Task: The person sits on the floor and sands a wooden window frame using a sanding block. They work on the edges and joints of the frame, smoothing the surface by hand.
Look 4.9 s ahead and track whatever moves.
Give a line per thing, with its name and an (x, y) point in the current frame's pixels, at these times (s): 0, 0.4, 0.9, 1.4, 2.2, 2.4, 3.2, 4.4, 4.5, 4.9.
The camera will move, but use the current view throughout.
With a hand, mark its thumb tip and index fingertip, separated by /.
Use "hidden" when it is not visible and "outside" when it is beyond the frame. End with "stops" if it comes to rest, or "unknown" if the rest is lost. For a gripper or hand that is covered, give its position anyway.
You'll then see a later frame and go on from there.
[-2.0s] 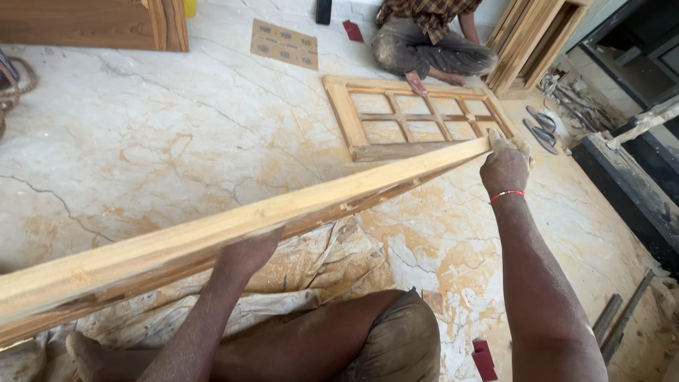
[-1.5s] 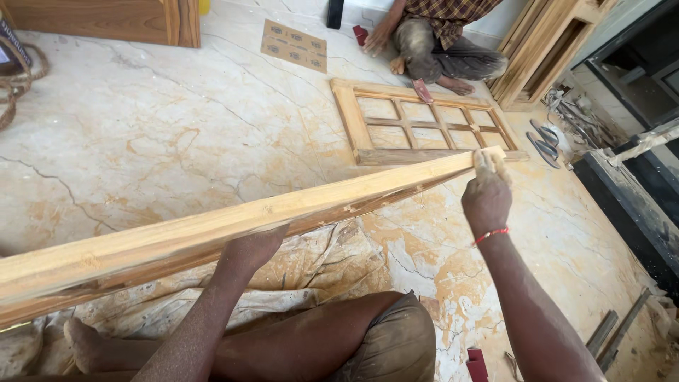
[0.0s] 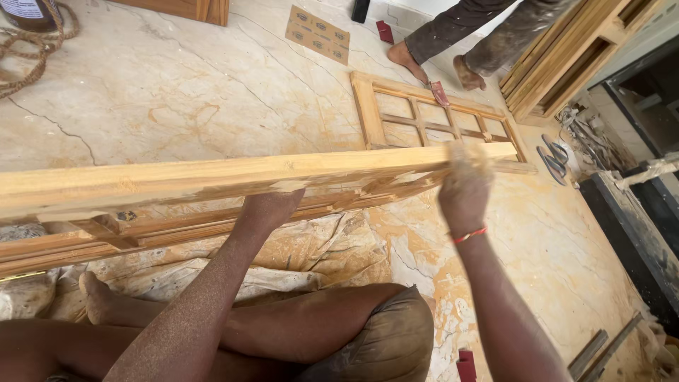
wooden window frame with grid bars: (265, 196) (259, 194) (239, 202) (239, 198) (202, 206) (206, 213) (248, 206) (215, 189) (246, 187) (244, 192)
small folded sandpaper piece: (465, 154) (460, 151) (384, 157) (407, 150) (225, 162) (266, 166) (325, 164) (235, 161) (117, 189) (364, 175)
left hand: (304, 184)/(300, 173) (296, 181)/(292, 178) (295, 184)/(292, 166) (295, 180)/(293, 170) (266, 166)/(247, 156) (264, 172)/(246, 154) (309, 183)/(297, 169) (311, 169)/(303, 144) (315, 175)/(307, 160) (313, 176)/(311, 169)
right hand: (456, 175)/(452, 149) (446, 167)/(445, 141) (376, 184)/(361, 150) (395, 171)/(391, 136) (223, 207)/(189, 176) (252, 193)/(217, 169) (305, 180)/(290, 164) (220, 192)/(179, 163) (96, 226)/(43, 204) (361, 192)/(335, 163)

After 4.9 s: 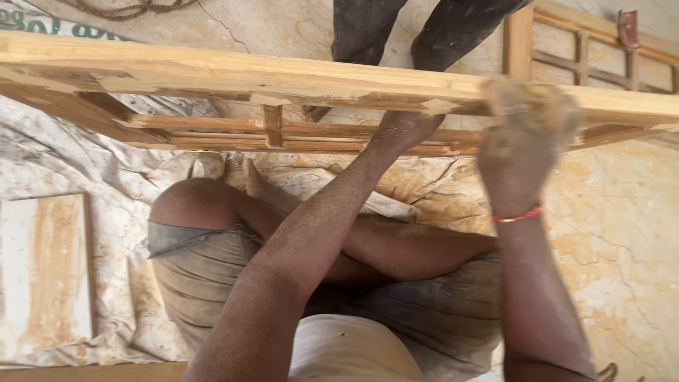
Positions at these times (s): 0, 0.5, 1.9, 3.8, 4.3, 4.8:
wooden window frame with grid bars: (371, 109) (375, 110) (377, 113) (387, 116) (389, 114) (383, 116)
small folded sandpaper piece: (525, 95) (519, 91) (512, 104) hidden hidden hidden
left hand: (445, 105)/(443, 98) (446, 103)/(441, 93) (438, 109)/(440, 104) (424, 115)/(417, 105) (425, 116)/(416, 108) (430, 110)/(424, 101)
right hand: (514, 115)/(494, 78) (492, 112)/(476, 62) (500, 140)/(489, 104) (644, 146)/(638, 139) outside outside

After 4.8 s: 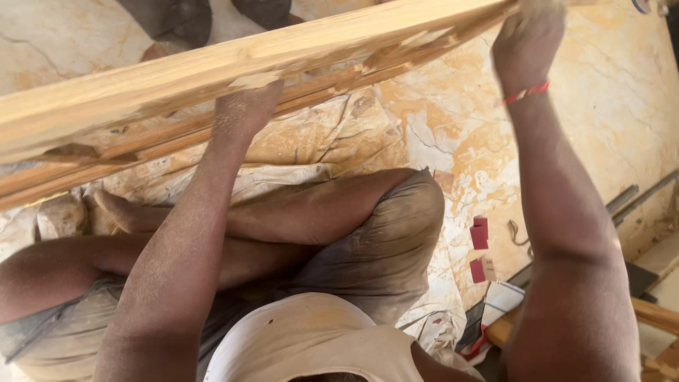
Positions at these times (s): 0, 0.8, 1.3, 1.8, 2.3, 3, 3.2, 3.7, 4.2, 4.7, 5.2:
wooden window frame with grid bars: (233, 95) (227, 97) (235, 101) (234, 97) (221, 95) (243, 95) (242, 93) (223, 89) (223, 93) (219, 93) (205, 101)
small folded sandpaper piece: hidden hidden (479, 7) (298, 50) (336, 26) outside outside outside outside outside outside
left hand: (281, 70)/(274, 60) (279, 71)/(274, 66) (293, 74)/(281, 65) (286, 73)/(280, 59) (288, 71)/(281, 57) (249, 119)/(228, 92) (163, 167)/(154, 138) (50, 156)/(55, 142) (49, 151)/(87, 153) (97, 144)/(55, 150) (75, 157)/(55, 146)
right hand: (543, 13)/outside (489, 32)/(487, 17) (449, 47)/(462, 9) (260, 109)/(256, 48) (192, 100)/(175, 62) (366, 47)/(376, 8) (366, 46)/(373, 8) (358, 32)/outside (358, 36)/outside (361, 39)/(371, 5) (347, 38)/(358, 0)

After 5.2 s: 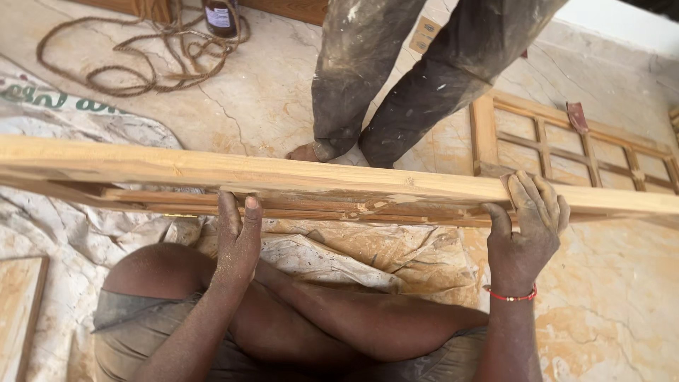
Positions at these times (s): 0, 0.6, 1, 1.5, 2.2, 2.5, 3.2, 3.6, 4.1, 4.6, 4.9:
wooden window frame with grid bars: (359, 199) (368, 195) (377, 194) (379, 199) (367, 202) (359, 214) (363, 186) (371, 180) (369, 177) (361, 174) (368, 168)
small folded sandpaper piece: (518, 183) (523, 180) (530, 172) (522, 185) (523, 190) (516, 214) (481, 260) (481, 255) (463, 266) (449, 250) (488, 197)
left hand: (255, 200)/(236, 181) (262, 194)/(233, 185) (272, 198)/(241, 190) (263, 202)/(250, 182) (246, 201)/(252, 192) (225, 217)/(243, 182) (226, 203)/(250, 189) (220, 180)/(248, 181) (220, 168)/(228, 174) (227, 187)/(232, 180) (300, 222)/(306, 215)
right hand: (487, 200)/(510, 182) (497, 211)/(518, 190) (499, 206)/(525, 184) (491, 206)/(510, 186) (491, 211)/(515, 192) (487, 226)/(507, 216) (459, 271)/(474, 256) (455, 269)/(471, 249) (436, 279)/(449, 261) (423, 259)/(437, 243) (452, 208)/(471, 185)

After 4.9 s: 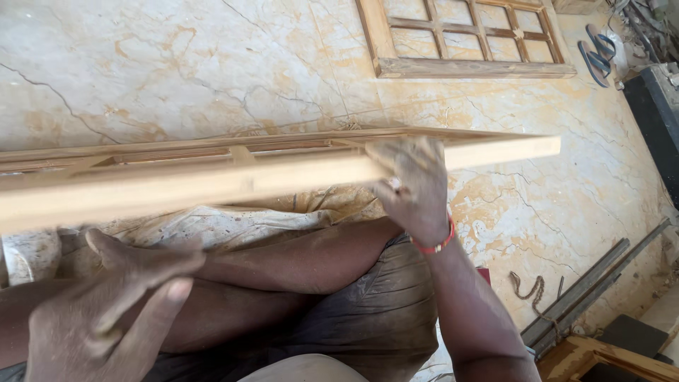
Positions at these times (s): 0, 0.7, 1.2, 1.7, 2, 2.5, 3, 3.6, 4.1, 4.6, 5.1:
wooden window frame with grid bars: (244, 168) (221, 146) (224, 153) (211, 157) (205, 163) (207, 168) (204, 161) (213, 165) (204, 168) (209, 165) (207, 161)
small folded sandpaper piece: (395, 154) (429, 144) (372, 139) (369, 137) (366, 139) (362, 172) (374, 129) (369, 165) (388, 127) (409, 139) (414, 126)
left hand: (179, 288)/(186, 266) (215, 136)/(164, 84) (219, 132)/(138, 96) (215, 133)/(138, 85) (210, 128)/(126, 89) (213, 134)/(133, 85) (208, 133)/(126, 87) (214, 133)/(135, 86) (216, 138)/(134, 86) (211, 133)/(131, 82) (209, 126)/(128, 85)
right hand: (361, 177)/(372, 147) (427, 153)/(426, 136) (384, 163)/(366, 133) (378, 161)/(357, 135) (372, 163)/(358, 137) (371, 174)/(350, 165) (374, 161)/(362, 133) (382, 178)/(355, 165) (389, 158)/(378, 131) (410, 158)/(413, 132) (415, 149)/(414, 123)

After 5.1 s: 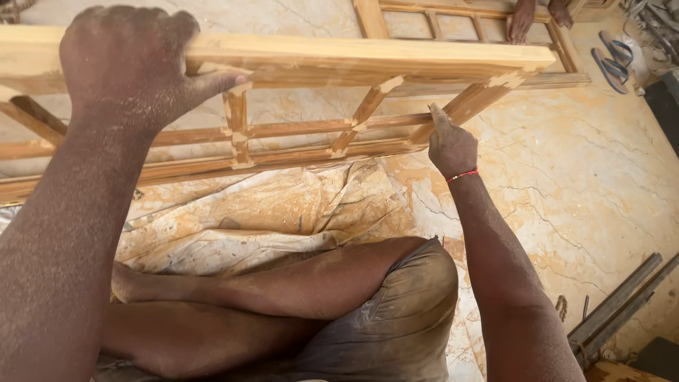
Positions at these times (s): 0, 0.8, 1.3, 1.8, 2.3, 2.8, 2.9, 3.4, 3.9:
wooden window frame with grid bars: (239, 121) (241, 115) (241, 117) (242, 123) (242, 102) (245, 122) (248, 108) (238, 119) (239, 124)
small folded sandpaper piece: (436, 109) (443, 109) (443, 143) (439, 131) (451, 110) (441, 139) (461, 118) (427, 135) (423, 142)
left hand: (241, 85)/(173, 47) (235, 86)/(166, 62) (235, 83)/(169, 51) (231, 77)/(214, 24) (237, 80)/(224, 41) (232, 77)/(217, 48) (233, 81)/(218, 52) (230, 77)/(212, 55) (217, 73)/(198, 56)
right hand: (439, 132)/(436, 106) (438, 130)/(437, 108) (446, 159)/(444, 139) (433, 129)/(441, 141) (440, 119)/(442, 134) (436, 127)/(439, 137) (445, 125)/(447, 136) (418, 139)/(425, 144) (420, 136)/(427, 142)

